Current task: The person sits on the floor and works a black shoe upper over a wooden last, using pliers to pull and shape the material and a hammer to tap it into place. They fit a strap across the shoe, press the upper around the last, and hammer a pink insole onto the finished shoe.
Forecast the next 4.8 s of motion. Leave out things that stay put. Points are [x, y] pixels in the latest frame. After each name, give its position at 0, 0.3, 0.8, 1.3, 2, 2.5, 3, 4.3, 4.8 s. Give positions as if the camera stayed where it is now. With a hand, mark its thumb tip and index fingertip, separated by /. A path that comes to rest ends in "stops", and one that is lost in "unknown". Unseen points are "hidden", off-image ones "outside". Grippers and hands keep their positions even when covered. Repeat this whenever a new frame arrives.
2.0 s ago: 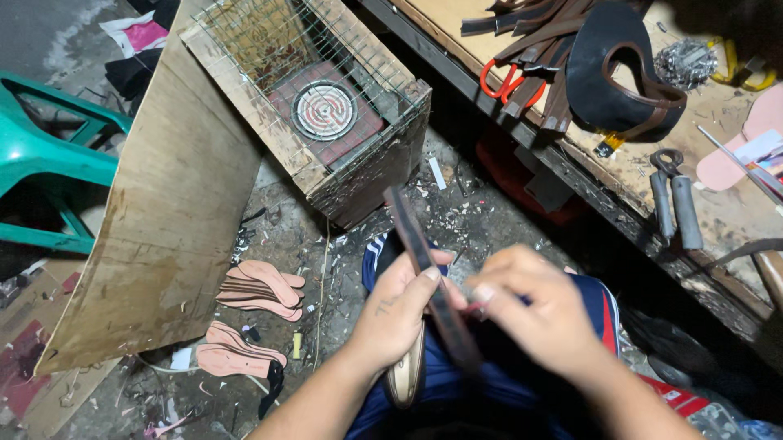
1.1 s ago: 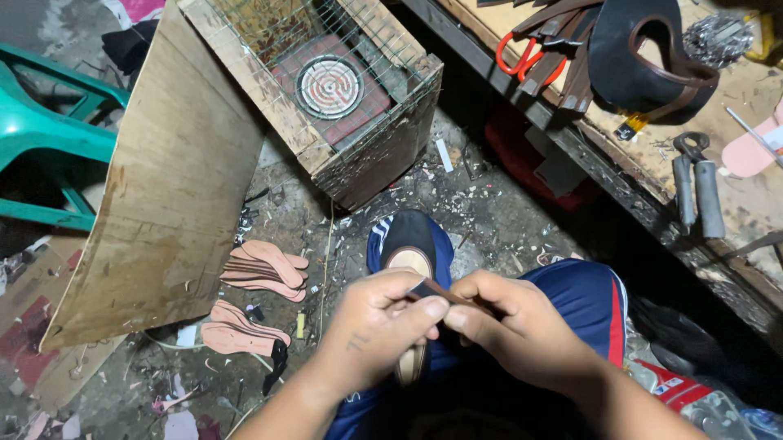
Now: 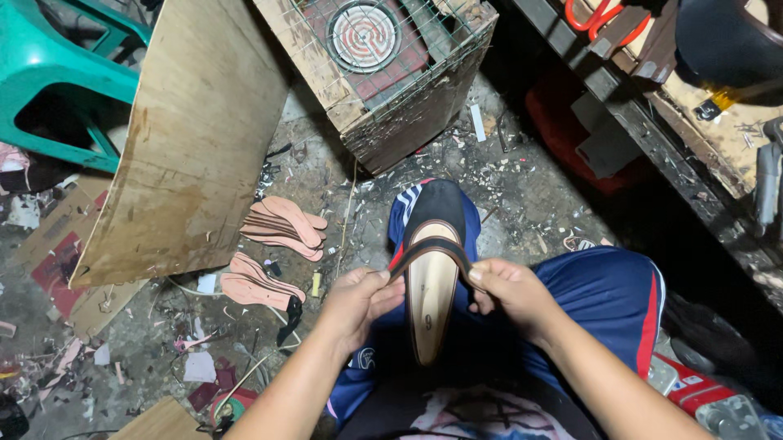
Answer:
black leather strap with brown edges: [433, 244] [435, 252] [449, 295] [488, 330] [511, 260] stops
black shoe on a wooden last: [432, 271] [432, 271] [461, 299] [527, 378] [568, 339] [552, 324] [550, 324] [568, 323] [565, 326]
left hand: [382, 274]/[384, 279] [398, 271]/[392, 272] [419, 276]/[442, 265] [444, 305]/[486, 291] [499, 318]/[511, 247] [498, 319]/[510, 254] [498, 320]/[512, 261] [503, 317]/[509, 294] [493, 308]/[492, 293]
right hand: [468, 269]/[465, 283] [465, 283]/[448, 281] [481, 296]/[469, 290] [508, 309]/[499, 287] [535, 267]/[532, 249] [529, 265]/[524, 254] [531, 276]/[522, 263] [524, 295]/[511, 279] [529, 297]/[513, 282]

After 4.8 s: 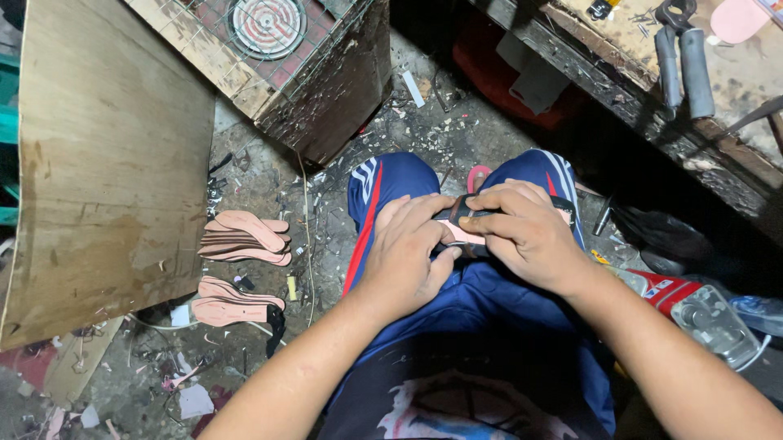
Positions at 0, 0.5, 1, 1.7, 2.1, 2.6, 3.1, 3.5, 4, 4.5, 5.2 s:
black leather strap with brown edges: [459, 210] [461, 211] [463, 213] [459, 210] [459, 200] [460, 203] [463, 197] [468, 195] [465, 206] [467, 202] [467, 188]
black shoe on a wooden last: [467, 230] [469, 227] [469, 220] [476, 212] [476, 207] [480, 207] [481, 208] [481, 208] [476, 212] [481, 210] [478, 198]
wooden-handled cobbler's hammer: [776, 125] [776, 125] [776, 125] outside [532, 249] [548, 239] [530, 258] [519, 251] [607, 267] [523, 242] [521, 248]
left hand: [453, 256]/[447, 241] [451, 252]/[453, 218] [451, 243]/[450, 229] [449, 229]/[445, 215] [452, 228]/[445, 219] [453, 222]/[441, 217] [471, 251]/[456, 190] [471, 247]/[458, 193] [471, 253]/[454, 189] [461, 243]/[437, 178] [431, 197]/[415, 179]
right hand: [486, 237]/[467, 226] [468, 260]/[463, 235] [467, 242]/[464, 229] [754, 197]/outside [530, 281]/[530, 237] [551, 273]/[565, 225] [524, 283]/[530, 235] [529, 290]/[529, 239] [573, 275]/[581, 240] [534, 282]/[542, 233] [528, 283]/[544, 264]

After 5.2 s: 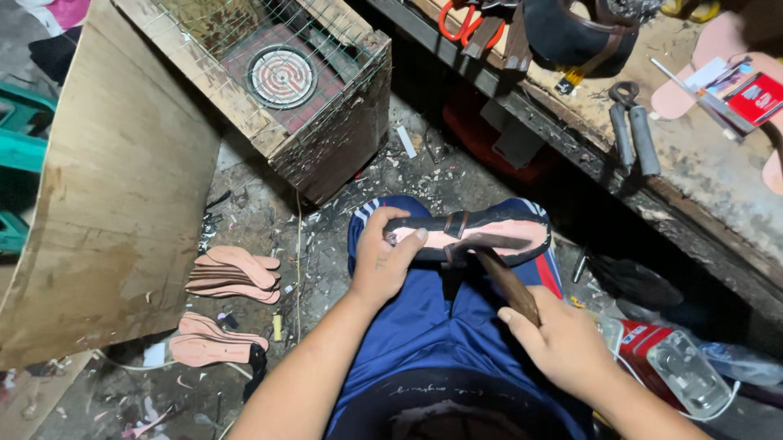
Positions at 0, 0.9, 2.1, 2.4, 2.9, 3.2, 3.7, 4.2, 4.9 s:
black leather strap with brown edges: [455, 227] hidden [455, 252] [472, 269] [435, 241] [442, 232] [466, 244] [469, 250] outside
black shoe on a wooden last: [465, 237] [470, 241] [455, 255] [460, 271] [436, 253] [440, 242] [438, 242] [440, 243] outside
wooden-handled cobbler's hammer: [504, 279] [750, 244] [755, 256] stops
left hand: [423, 234]/[409, 218] [463, 277]/[472, 211] [436, 254]/[452, 233] [467, 296]/[464, 257] [440, 272]/[447, 240] [356, 212]/[367, 199] [342, 210]/[372, 204] [349, 201]/[367, 196] [390, 180]/[378, 172]
right hand: [512, 318]/[526, 300] [720, 276]/[769, 268] [504, 252]/[489, 235] [475, 274]/[478, 253] [487, 289]/[478, 242] [533, 262]/[493, 261] [534, 245]/[491, 270] [542, 256]/[488, 259] outside

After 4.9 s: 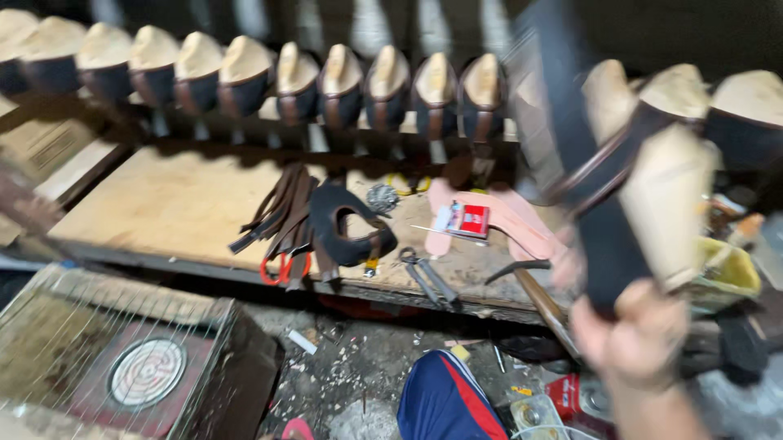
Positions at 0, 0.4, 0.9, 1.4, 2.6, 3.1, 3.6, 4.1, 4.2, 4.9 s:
bare wooden shoe last: hidden hidden hidden hidden [384, 409] [381, 422] [337, 431] stops
pink insole: [511, 220] [511, 220] [511, 220] [511, 220] [498, 216] [506, 193] [355, 395] [376, 413] [376, 416] [307, 399]

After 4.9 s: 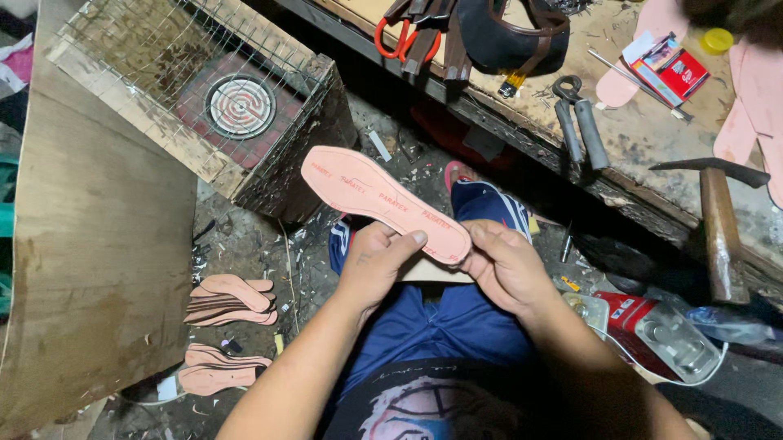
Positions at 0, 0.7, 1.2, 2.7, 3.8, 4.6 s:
pink insole: [384, 203] [364, 219] [371, 246] [408, 298] [399, 285] [525, 231]
left hand: [421, 235]/[432, 224] [420, 238]/[430, 233] [434, 264]/[435, 242] [424, 271]/[429, 272] [423, 240]/[434, 257] [409, 312]/[405, 257]
right hand: [482, 225]/[454, 230] [464, 219]/[453, 228] [467, 215]/[454, 228] [467, 238]/[465, 255] [458, 237]/[441, 242] [551, 218]/[535, 201]

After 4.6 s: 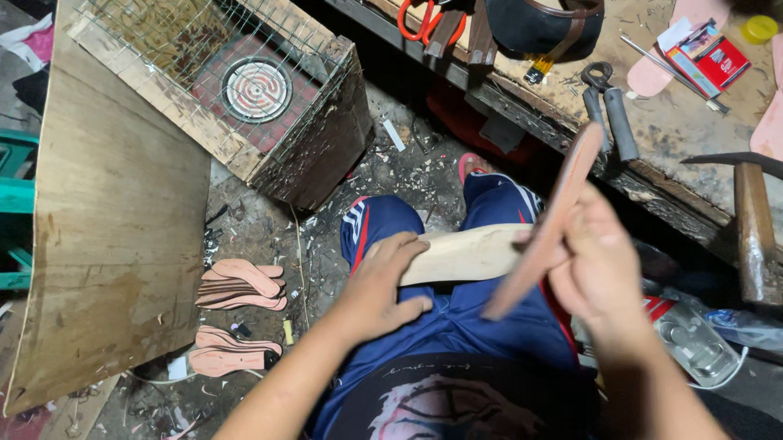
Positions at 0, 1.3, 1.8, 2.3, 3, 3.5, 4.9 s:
bare wooden shoe last: [465, 255] [396, 249] [401, 219] [420, 225] [424, 226] [425, 241] [454, 234]
pink insole: [547, 222] [456, 239] [443, 241] [419, 262] [426, 257] [450, 237] [445, 245]
left hand: [422, 301]/[420, 246] [413, 278]/[395, 218] [373, 259]/[379, 236] [356, 280]/[359, 249] [361, 272]/[365, 246] [405, 232]/[400, 215] [402, 275]/[398, 229]
right hand: [574, 210]/[558, 192] [438, 274]/[418, 228] [503, 222]/[525, 184] [497, 262]/[503, 245] [517, 241]/[518, 241] [460, 270]/[460, 220] [445, 257]/[444, 200]

